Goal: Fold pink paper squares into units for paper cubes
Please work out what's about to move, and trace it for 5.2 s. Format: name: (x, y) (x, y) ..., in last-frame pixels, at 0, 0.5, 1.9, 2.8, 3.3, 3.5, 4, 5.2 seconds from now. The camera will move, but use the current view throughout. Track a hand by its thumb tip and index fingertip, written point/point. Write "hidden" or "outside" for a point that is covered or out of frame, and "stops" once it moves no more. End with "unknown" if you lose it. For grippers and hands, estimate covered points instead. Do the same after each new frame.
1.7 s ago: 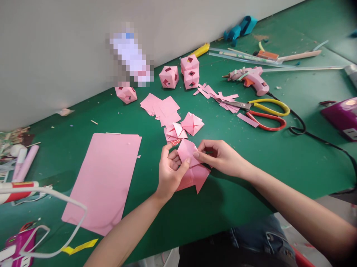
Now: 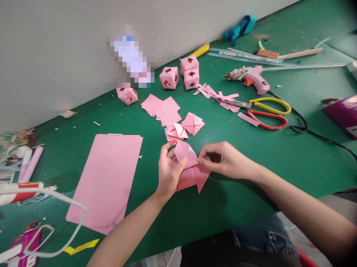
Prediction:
folded pink paper unit: (186, 154) (188, 156) (190, 155) (186, 155) (188, 157) (188, 157) (188, 156) (190, 161)
right hand: (200, 162)/(203, 167) (193, 157)/(198, 163) (194, 165)/(203, 169) (192, 163)/(195, 162) (191, 161)/(201, 163) (191, 160)/(201, 163) (193, 156)/(197, 158) (196, 151)/(202, 159)

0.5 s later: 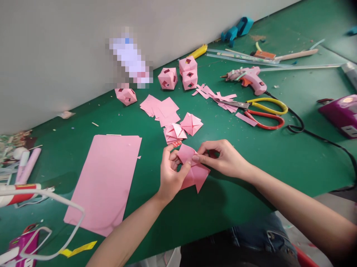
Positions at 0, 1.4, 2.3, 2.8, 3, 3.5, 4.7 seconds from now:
left hand: (192, 159)/(180, 145) (184, 154)/(175, 143) (184, 154)/(175, 143) (187, 156)/(175, 144) (187, 156)/(175, 145) (187, 156)/(175, 144) (191, 160)/(180, 146)
right hand: (192, 157)/(197, 163) (193, 165)/(201, 168) (190, 163)/(194, 162) (190, 161)/(199, 163) (190, 160)/(200, 163) (191, 156)/(195, 158) (194, 151)/(201, 159)

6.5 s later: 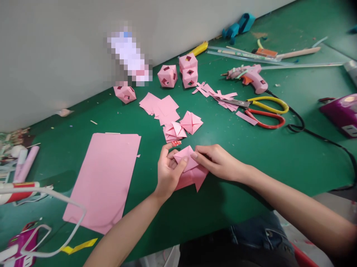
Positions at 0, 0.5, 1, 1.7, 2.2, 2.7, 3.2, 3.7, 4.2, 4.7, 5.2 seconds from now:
folded pink paper unit: (186, 158) (185, 157) (185, 157) (191, 159) (192, 163) (191, 161) (189, 161) (189, 167) (189, 166) (193, 141) (196, 124)
left hand: (188, 156)/(177, 145) (185, 155)/(175, 144) (186, 155)/(175, 145) (193, 159)/(180, 145) (195, 162)/(184, 146) (195, 161)/(182, 145) (192, 158)/(180, 145) (188, 155)/(176, 144) (186, 153)/(174, 141) (170, 148)/(173, 144) (173, 149)/(177, 149)
right hand: (192, 154)/(205, 163) (193, 155)/(205, 166) (195, 159)/(202, 166) (192, 153)/(198, 159) (193, 155)/(201, 160) (192, 154)/(199, 159) (193, 154)/(197, 159) (191, 162)/(198, 167) (193, 158)/(197, 163) (202, 137)/(203, 143) (205, 128)/(204, 126)

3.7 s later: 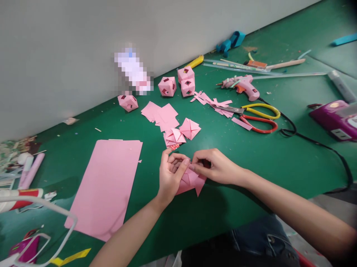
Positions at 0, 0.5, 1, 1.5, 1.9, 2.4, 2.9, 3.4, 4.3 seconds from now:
folded pink paper unit: (189, 171) (188, 171) (191, 146) (194, 130) stops
pink paper triangle: (199, 184) (199, 184) (199, 184) (199, 184) (196, 179) (191, 174) (176, 128) (111, 48) (112, 85)
left hand: (188, 159)/(176, 149) (185, 157)/(174, 147) (171, 153)/(173, 149) (173, 153)/(177, 154) (171, 152)/(176, 153) (172, 152)/(178, 152) (192, 153)/(178, 134) (155, 84)/(158, 76) (144, 98)/(139, 81)
right hand: (190, 166)/(197, 171) (192, 162)/(196, 167) (200, 142)/(201, 148) (203, 134)/(202, 132) (191, 166)/(197, 163) (207, 175)/(194, 172) (194, 135)/(193, 131) (161, 58)/(163, 57) (155, 92)/(156, 93)

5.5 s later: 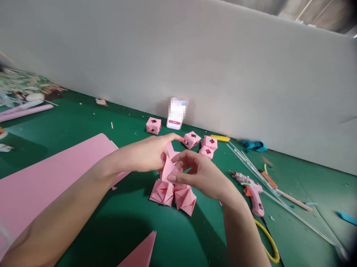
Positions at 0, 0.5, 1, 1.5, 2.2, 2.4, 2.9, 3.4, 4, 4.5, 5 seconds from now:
pink paper triangle: (171, 163) (186, 159) (187, 152) (196, 150) (196, 148) (195, 148) (195, 148) (194, 148) (193, 149) (191, 149) (196, 146)
left hand: (164, 164)/(181, 141) (173, 171)/(183, 134) (182, 156)/(184, 126) (182, 153)/(181, 143) (183, 149)/(183, 131) (184, 148)/(181, 127) (186, 146)/(178, 121) (184, 144)/(179, 121) (188, 144)/(182, 125) (185, 143)/(180, 125) (188, 141)/(185, 126)
right hand: (168, 179)/(172, 165) (183, 162)/(185, 162) (183, 157)/(184, 153) (191, 147)/(190, 148) (192, 146)/(190, 145) (191, 146)/(190, 145) (190, 147)/(190, 146) (188, 145)/(189, 147) (187, 145)/(187, 147) (191, 145)/(191, 154) (203, 140)/(199, 141)

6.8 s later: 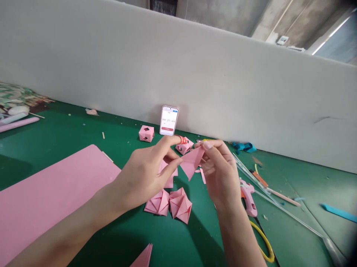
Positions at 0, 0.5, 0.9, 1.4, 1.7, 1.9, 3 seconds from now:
pink paper triangle: (191, 161) (169, 137) (173, 143) (182, 157) (176, 164) (173, 166) (170, 162)
left hand: (179, 159)/(185, 145) (158, 138)/(155, 120) (163, 142)/(160, 124) (174, 152)/(172, 133) (176, 155)/(174, 132) (177, 152)/(176, 133) (173, 148)/(169, 130)

